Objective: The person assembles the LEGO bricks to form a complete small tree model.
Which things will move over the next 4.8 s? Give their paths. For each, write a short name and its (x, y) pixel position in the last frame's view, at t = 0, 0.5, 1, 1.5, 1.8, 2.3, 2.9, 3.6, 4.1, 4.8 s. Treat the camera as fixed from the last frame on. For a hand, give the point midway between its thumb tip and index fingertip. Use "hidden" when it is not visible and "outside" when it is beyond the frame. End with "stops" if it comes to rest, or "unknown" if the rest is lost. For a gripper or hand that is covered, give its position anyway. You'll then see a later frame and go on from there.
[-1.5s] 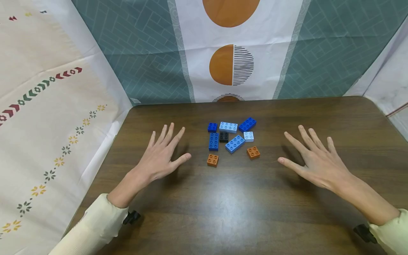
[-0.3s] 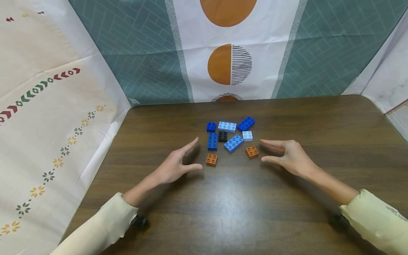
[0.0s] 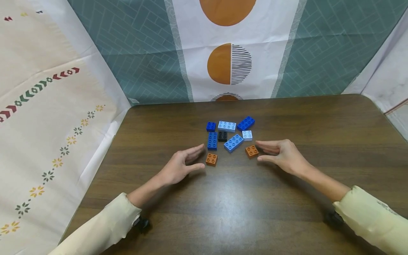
orange square brick: (212, 159) (212, 159) (212, 160) (213, 160) (216, 157) (226, 157) (237, 161) stops
orange square brick: (252, 151) (252, 151) (252, 152) (250, 154) (248, 156) (243, 161) (238, 168) stops
left hand: (203, 156) (206, 158) (208, 158) (208, 158) (211, 156) (221, 157) (233, 161) stops
right hand: (256, 150) (253, 150) (253, 150) (252, 153) (249, 156) (243, 160) (239, 162) stops

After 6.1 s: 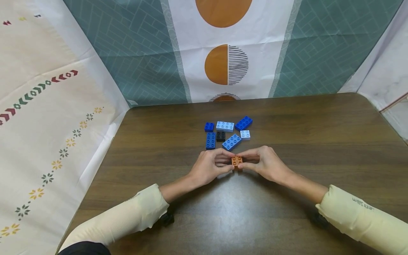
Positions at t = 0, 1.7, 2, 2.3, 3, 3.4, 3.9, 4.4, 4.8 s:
black square brick: (221, 136) (221, 136) (221, 136) (221, 136) (221, 135) (224, 138) (232, 152) (235, 157) (235, 159)
left hand: (233, 163) (219, 132) (219, 132) (219, 133) (219, 131) (223, 136) (231, 150) (233, 156) (235, 158)

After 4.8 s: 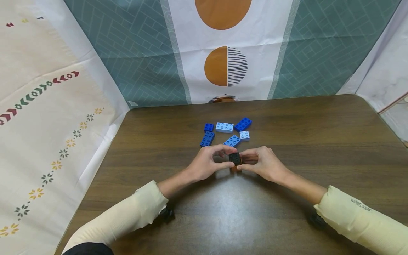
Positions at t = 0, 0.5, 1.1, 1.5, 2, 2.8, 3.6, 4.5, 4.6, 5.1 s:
left hand: (234, 158) (235, 159) (235, 159) (235, 159) (235, 159) (234, 160) (233, 160) (213, 137) (209, 134) (207, 137)

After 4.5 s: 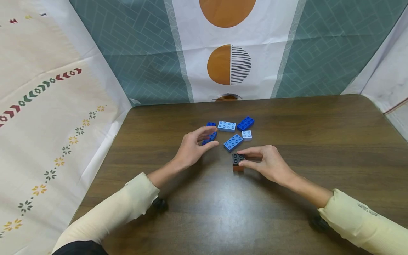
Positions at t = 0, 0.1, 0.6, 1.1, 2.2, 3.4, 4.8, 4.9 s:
medium blue long brick: (209, 138) (209, 138) (209, 138) (209, 138) (214, 144) (225, 156) stops
left hand: (216, 136) (211, 133) (209, 137) (209, 137) (212, 144) (224, 156) (231, 158) (231, 157)

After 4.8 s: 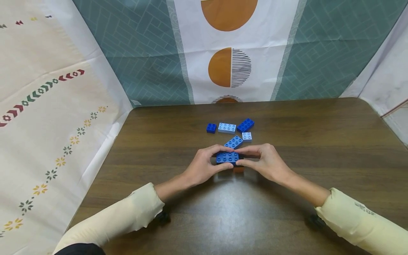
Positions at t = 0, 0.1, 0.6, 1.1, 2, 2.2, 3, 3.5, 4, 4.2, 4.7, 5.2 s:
dark blue long brick: (245, 125) (245, 125) (245, 125) (245, 125) (245, 125) (246, 125) (246, 127) (252, 126) (250, 132) (249, 137) (250, 152) (251, 157)
right hand: (234, 158) (234, 158) (235, 157) (241, 135) (246, 119) (244, 122) (245, 125) (248, 124) (245, 132) (245, 137) (245, 152) (243, 157)

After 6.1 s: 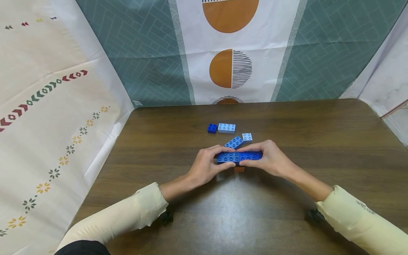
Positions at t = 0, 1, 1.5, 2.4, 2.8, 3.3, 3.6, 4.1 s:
sky blue long brick: (234, 143) (234, 143) (234, 143) (234, 143) (234, 143) (234, 143) (233, 143) (226, 139)
left hand: (233, 158) (233, 158) (233, 158) (229, 139) (232, 141) (232, 142) (230, 142) (222, 140)

